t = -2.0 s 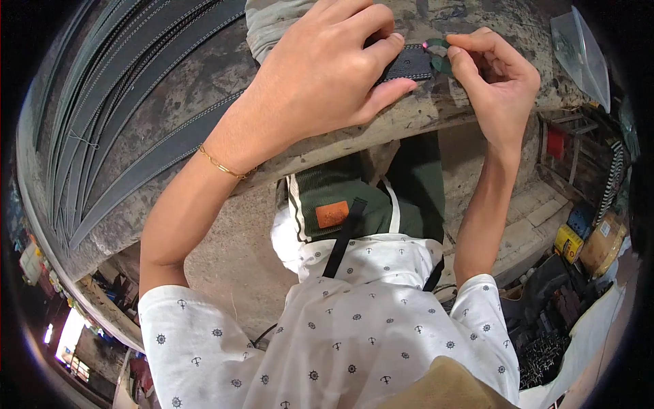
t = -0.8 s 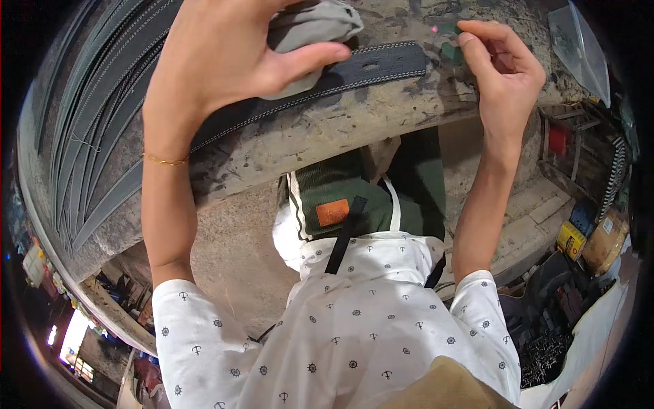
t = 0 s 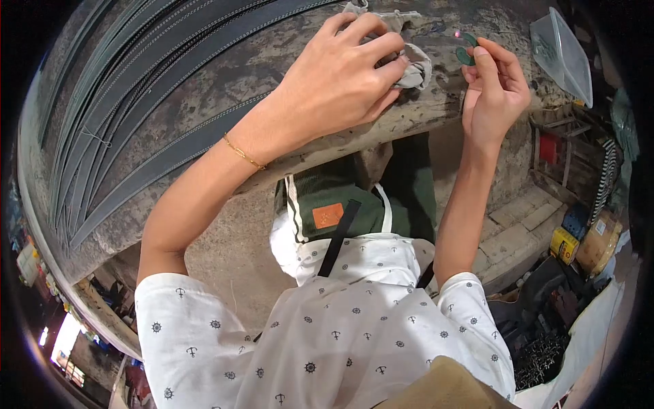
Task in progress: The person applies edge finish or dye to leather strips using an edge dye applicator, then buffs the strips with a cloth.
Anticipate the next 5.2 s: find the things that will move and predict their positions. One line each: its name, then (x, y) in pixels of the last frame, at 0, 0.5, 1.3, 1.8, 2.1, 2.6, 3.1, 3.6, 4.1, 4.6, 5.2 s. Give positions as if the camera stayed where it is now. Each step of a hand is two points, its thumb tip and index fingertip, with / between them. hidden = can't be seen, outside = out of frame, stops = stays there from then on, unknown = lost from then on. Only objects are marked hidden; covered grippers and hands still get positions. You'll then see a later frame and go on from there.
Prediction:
small green curved applicator with glowing tip: (466, 47) (477, 45) (473, 45) (485, 43) (526, 114) (528, 129) (564, 143) (594, 103) (585, 89) stops
grey cloth: (401, 53) (408, 46) (336, 8) (332, 3) outside (363, 16) (415, 75) (413, 72) (415, 74) (416, 76) outside
dark stitched leather strip: (189, 146) (189, 146) (185, 151) (176, 157) (166, 172) (162, 193) (162, 193) (162, 193) (162, 193) (162, 193) (123, 197)
left hand: (396, 82)/(403, 61) (394, 74)/(416, 51) (362, 77)/(404, 59) (362, 78)/(406, 62) (363, 70)/(401, 58) (359, 36)/(362, 18) (404, 91)/(409, 60) (402, 85)/(401, 52) (404, 87)/(399, 53) (402, 87)/(401, 56) outside
right hand: (479, 48)/(480, 39) (492, 48)/(492, 37) (487, 47)/(487, 38) (492, 50)/(487, 35) (525, 117)/(527, 114) (528, 125)/(527, 130) (561, 143)/(557, 128) (590, 97)/(588, 93) (582, 85)/(581, 79) (588, 83)/(585, 80) (404, 85)/(415, 62)

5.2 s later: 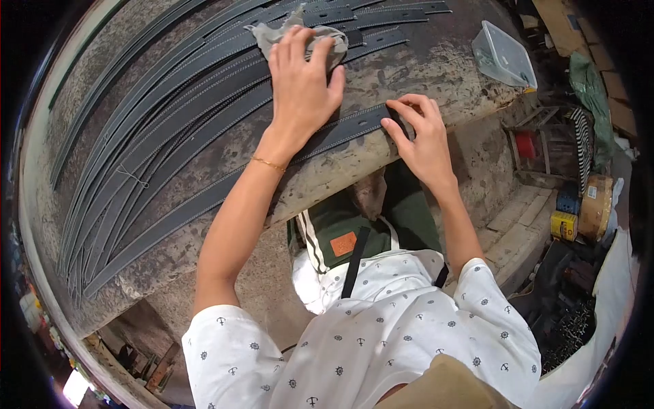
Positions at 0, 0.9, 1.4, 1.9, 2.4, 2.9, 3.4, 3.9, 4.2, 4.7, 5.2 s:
grey cloth: (304, 41) (309, 56) stops
dark stitched leather strip: (215, 194) (180, 233) (182, 249) (183, 262) (194, 267) (160, 277) (147, 263) (154, 200) (137, 121) (155, 39) (170, 36)
left hand: (338, 67)/(331, 40) (371, 154)/(359, 125) (366, 159)/(356, 132) (360, 172)/(354, 161) (353, 182)/(340, 180) (363, 182)/(348, 167) (322, 194)/(329, 181) (122, 257)/(126, 257) (61, 279)/(61, 274) (57, 148)/(61, 160) (68, 148)/(67, 164)
right hand: (388, 121)/(393, 103) (394, 123)/(398, 109) (419, 127)/(411, 114) (428, 167)/(432, 142) (433, 194)/(454, 178) (444, 188)/(449, 169) (403, 82)/(396, 91) outside outside outside outside

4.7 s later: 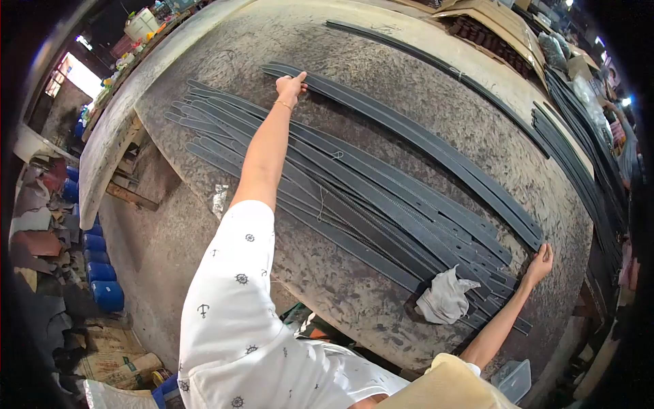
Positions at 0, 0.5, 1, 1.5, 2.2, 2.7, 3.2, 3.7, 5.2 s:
grey cloth: (446, 297) (446, 297) (446, 297) (446, 297) (446, 297) (450, 292) (482, 234) (476, 206) (476, 206)
dark stitched leather strip: (424, 142) (429, 151) (437, 156) (448, 160) (419, 150) stops
dark stitched leather strip: (322, 228) (322, 228) (322, 228) (322, 228) (322, 228) (322, 228) (316, 238) (323, 253) (357, 279)
left hand: (306, 72)/(295, 77) (307, 81)/(293, 82) (409, 125)/(408, 95) (453, 178)/(471, 157) (291, 168)/(289, 144) (299, 197)/(296, 176) (301, 230)/(304, 227) (347, 280)/(346, 269) (341, 268)/(340, 265)
right hand: (547, 242)/(548, 242) (542, 241)/(544, 247) (544, 243)/(544, 243) (539, 244)/(539, 242) (497, 300)/(500, 292) (440, 324)/(454, 313) (457, 285)/(476, 274) (402, 299)/(411, 291) (511, 394)/(516, 393)

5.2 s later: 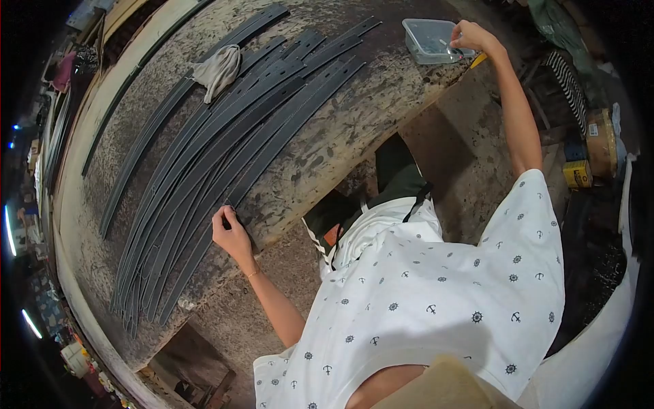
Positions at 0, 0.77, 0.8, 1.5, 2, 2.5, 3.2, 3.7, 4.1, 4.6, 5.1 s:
small green curved applicator with glowing tip: (452, 47) (460, 47) (455, 49) (418, 109) (414, 111) (412, 107) (430, 99) (433, 94) (432, 95) (424, 111) (411, 108)
grey cloth: (218, 71) (218, 71) (218, 71) (228, 65) (314, 137) stops
left hand: (226, 207)/(228, 207) (228, 192)/(227, 191) (229, 185)/(227, 184) (229, 71)/(221, 73) (318, 155)/(308, 129) (318, 154)/(307, 130) (315, 155)/(321, 131) stops
right hand: (454, 44)/(457, 39) (455, 41)/(458, 41) (455, 44)/(457, 44) (419, 113)/(415, 108) (420, 113)/(417, 109) (416, 108)/(414, 104) (432, 99)/(433, 94) (439, 98)/(438, 92) (435, 99)/(436, 92) (425, 110)/(427, 105) (417, 111)/(417, 109)

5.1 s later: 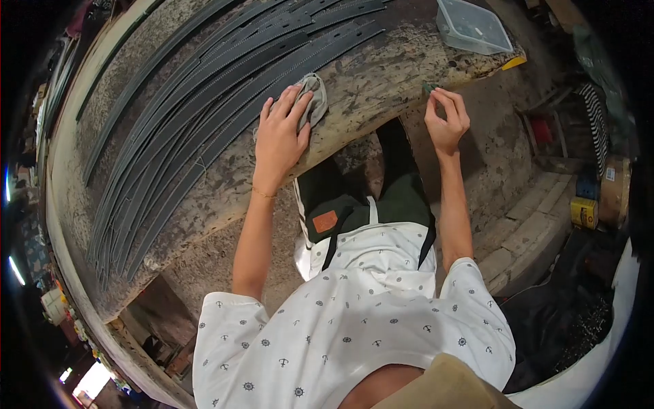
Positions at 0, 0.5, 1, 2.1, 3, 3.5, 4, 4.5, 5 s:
small green curved applicator with glowing tip: (429, 89) (422, 90) (453, 95) (286, 84) (204, 129) (209, 145) (208, 149) (209, 150) (209, 135)
grey cloth: (309, 100) (320, 96) (331, 93) (430, 60) stops
right hand: (436, 94)/(436, 92) (426, 98)/(428, 95) (452, 101)/(456, 100) (292, 87)/(291, 75) (205, 125)/(205, 120) (211, 138)/(207, 136) (211, 143)/(209, 141) (212, 142)/(209, 141) (210, 128)/(207, 125)

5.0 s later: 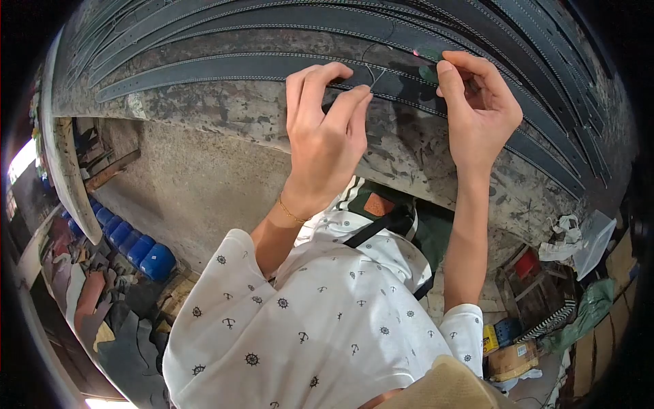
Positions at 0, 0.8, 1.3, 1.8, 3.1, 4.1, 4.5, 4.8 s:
small green curved applicator with glowing tip: (428, 64) (406, 64) (397, 74) (398, 74) (386, 64) (382, 63) stops
dark stitched leather strip: (383, 84) (375, 83) (371, 82) (370, 80) (361, 77) stops
loose white thread: (374, 78) (376, 80) (373, 76) (374, 75) (360, 85) (359, 100) stops
left hand: (362, 98)/(364, 87) (370, 94)/(371, 81) (373, 90)/(372, 82) (373, 90)/(374, 84) (374, 108)/(378, 103) (381, 138)/(386, 131) stops
right hand: (442, 62)/(444, 52) (422, 63)/(422, 51) (412, 73)/(412, 63) (411, 74)/(410, 64) (397, 62)/(396, 50) (398, 59)/(393, 47) unknown

